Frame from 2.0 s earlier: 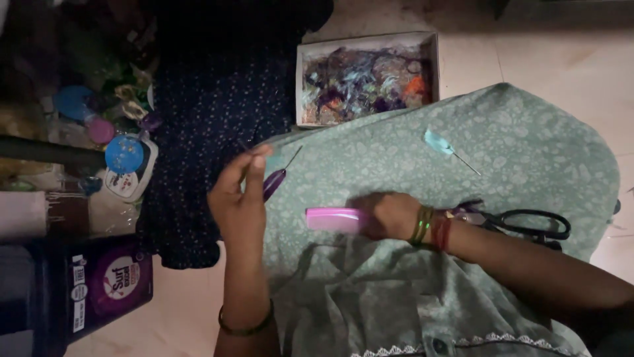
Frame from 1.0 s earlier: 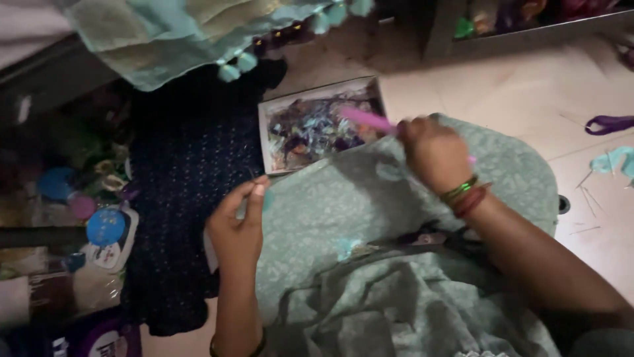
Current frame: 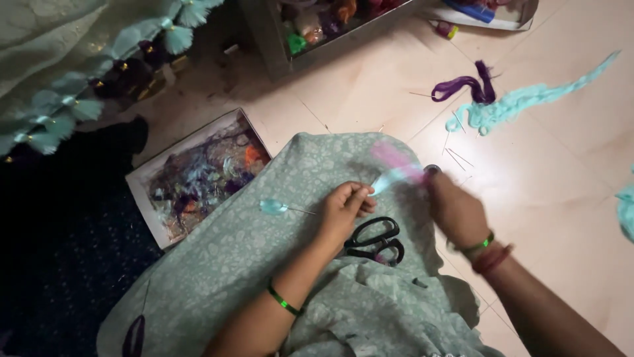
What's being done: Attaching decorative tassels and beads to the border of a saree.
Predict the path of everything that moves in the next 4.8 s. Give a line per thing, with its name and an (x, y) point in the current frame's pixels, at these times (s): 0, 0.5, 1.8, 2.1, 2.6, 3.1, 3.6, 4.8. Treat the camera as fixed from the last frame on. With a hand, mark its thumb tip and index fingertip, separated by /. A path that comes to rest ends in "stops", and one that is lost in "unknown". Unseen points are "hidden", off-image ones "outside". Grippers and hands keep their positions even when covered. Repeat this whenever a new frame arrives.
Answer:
pink plastic comb: (411, 169) (442, 155) (409, 163) (436, 152) (405, 171) (445, 164) (424, 176) (390, 177)
long light-blue thread bundle on a needle: (391, 179) (388, 181) (380, 179) (382, 181) (362, 188) (209, 225) (136, 278) hidden
left hand: (363, 190)/(370, 193) (359, 193)/(364, 197) (355, 195)/(357, 198) (355, 198)/(358, 201) (327, 199)/(333, 203) (174, 220)/(186, 218) (102, 270)/(104, 265) (193, 252)/(193, 247)
right hand: (438, 186)/(442, 170) (433, 179)/(441, 169) (431, 181)/(434, 169) (436, 178)/(437, 167) (420, 190)/(417, 171) (447, 167)/(438, 161) (437, 148)/(431, 186) (359, 183)/(356, 173)

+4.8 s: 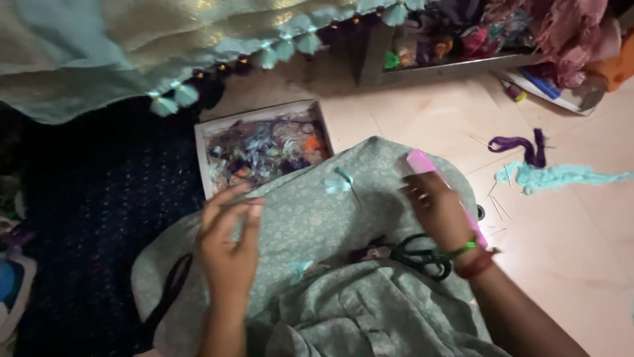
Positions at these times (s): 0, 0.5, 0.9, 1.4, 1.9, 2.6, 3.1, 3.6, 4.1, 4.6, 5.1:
long light-blue thread bundle on a needle: hidden hidden hidden (87, 343) (133, 338) stops
short light-blue thread tassel: (299, 268) (299, 268) (299, 268) (300, 268) (288, 242) (269, 199) (305, 166) (299, 175) (293, 176) (264, 181) (228, 169)
light-blue and gold saree: (158, 45) (158, 45) (158, 45) (158, 45) (158, 45) (158, 45) (158, 45) (158, 45) (158, 45) (158, 45) outside
steel sewing needle: (322, 262) (322, 262) hidden hidden hidden hidden hidden (329, 143) (331, 148) (322, 139) hidden
left hand: (253, 207)/(253, 203) (194, 219)/(195, 212) (255, 223)/(253, 219) (178, 280)/(183, 278) (301, 209)/(293, 189) (276, 179)/(280, 180) (237, 174)/(213, 156) (281, 150)/(292, 145) (315, 163)/(320, 163) (294, 175)/(301, 162) (207, 145)/(213, 139)
right hand: (404, 193)/(404, 184) (390, 197)/(392, 196) (329, 252)/(323, 244) (319, 257)/(315, 254) (320, 206)/(312, 201) (320, 208)/(311, 179) (332, 151)/(332, 137) (342, 124)/(326, 128) (339, 139)/(329, 137) (323, 132)/(313, 132) (265, 141)/(267, 150)

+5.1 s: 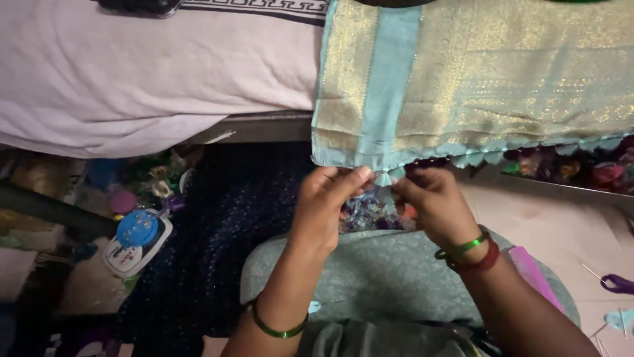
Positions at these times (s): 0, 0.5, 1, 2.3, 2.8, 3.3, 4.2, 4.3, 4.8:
short light-blue thread tassel: (386, 200) hidden hidden hidden hidden hidden hidden hidden (391, 160)
light-blue and gold saree: (466, 79) (437, 86) (450, 84) (447, 85) (446, 84) (454, 81) (468, 73) (469, 75) (480, 74)
steel sewing needle: hidden hidden hidden hidden hidden (384, 167) (391, 165) (399, 162) (444, 146)
left hand: (364, 174)/(367, 170) (359, 178)/(359, 167) (358, 179)/(358, 165) (359, 171)/(374, 189) (360, 171)/(375, 191) (369, 177)/(375, 192) (372, 173)/(376, 187) (371, 176)/(371, 192) (375, 170)/(387, 168)
right hand: (398, 184)/(395, 191) (388, 186)/(377, 184) (385, 185)/(374, 179) (377, 188)/(371, 190) (378, 188)/(372, 190) (436, 189)/(435, 183) (419, 157)/(432, 156) (416, 159)/(425, 160) (447, 141)/(456, 134)

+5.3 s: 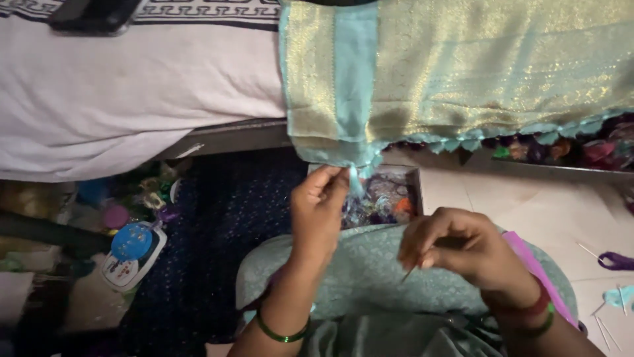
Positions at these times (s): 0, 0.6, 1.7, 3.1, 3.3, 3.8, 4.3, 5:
short light-blue thread tassel: (355, 181) (351, 168) (351, 168) (350, 169) (352, 164) (352, 188) (346, 199) hidden
short light-blue thread tassel: (455, 256) (455, 256) (430, 231) hidden (412, 219) (385, 208) hidden hidden
light-blue and gold saree: (451, 74) (437, 105) (437, 105) (437, 78) (431, 77) (431, 74) (415, 76) (425, 72)
steel sewing needle: (409, 272) (581, 326) hidden hidden hidden hidden hidden hidden
steel sewing needle: hidden (493, 271) (445, 240) (425, 229) (425, 227) hidden hidden hidden
left hand: (348, 173)/(354, 168) (363, 201)/(364, 187) (437, 248)/(427, 234) (341, 164)/(349, 160) (319, 145)/(340, 141) (352, 170)/(358, 171) (354, 180)/(366, 177) (356, 181)/(356, 189)
right hand: (428, 256)/(433, 250) (592, 315)/(591, 321) (461, 249)/(458, 244) (440, 236)/(441, 228) (434, 233)/(435, 227) (389, 184)/(390, 184) (384, 179)/(370, 176) (364, 180)/(362, 153)

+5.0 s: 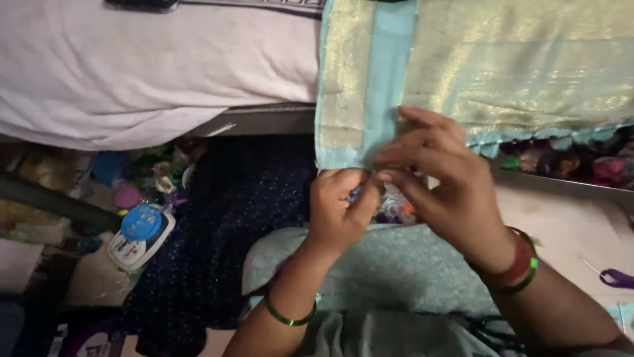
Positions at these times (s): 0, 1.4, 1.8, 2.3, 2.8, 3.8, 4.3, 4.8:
short light-blue thread tassel: hidden hidden (370, 187) (336, 163) (350, 166) (340, 173) (335, 177) (355, 176)
short light-blue thread tassel: hidden (391, 165) (375, 187) (339, 164) (355, 167) (342, 174) (335, 177) (359, 176)
light-blue and gold saree: (475, 69) (484, 65) (476, 78) (442, 82) (461, 76) (485, 59) (449, 70) (458, 77)
left hand: (380, 176)/(378, 184) (381, 181)/(375, 189) (365, 178)/(363, 178) (319, 185)/(316, 163) (352, 149)/(339, 119) (375, 165)/(381, 166) (344, 160)/(338, 157) (358, 159)/(360, 155)
right hand: (390, 174)/(392, 147) (432, 146)/(448, 134) (470, 269)/(467, 273) unknown

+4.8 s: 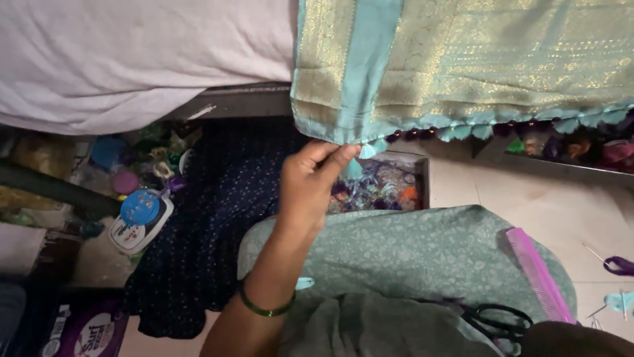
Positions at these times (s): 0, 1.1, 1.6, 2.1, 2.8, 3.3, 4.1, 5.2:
short light-blue thread tassel: (353, 169) (367, 172) (367, 178) (368, 178) (368, 177) (366, 178) hidden hidden
short light-blue thread tassel: (355, 170) (369, 174) (370, 180) (370, 180) (370, 179) (367, 180) hidden hidden
light-blue and gold saree: (461, 64) (453, 70) (455, 62) (456, 59) (453, 66) (451, 68) (453, 60) (456, 40)
thin gold thread: hidden (410, 198) hidden hidden (356, 191) (377, 216) (359, 204) hidden
left hand: (353, 152)/(356, 148) (347, 154)/(356, 152) (352, 156)/(362, 157) (358, 164)/(370, 165) (353, 157)/(365, 161) (350, 156)/(362, 158) (359, 156)/(365, 159) (333, 159)/(336, 151)

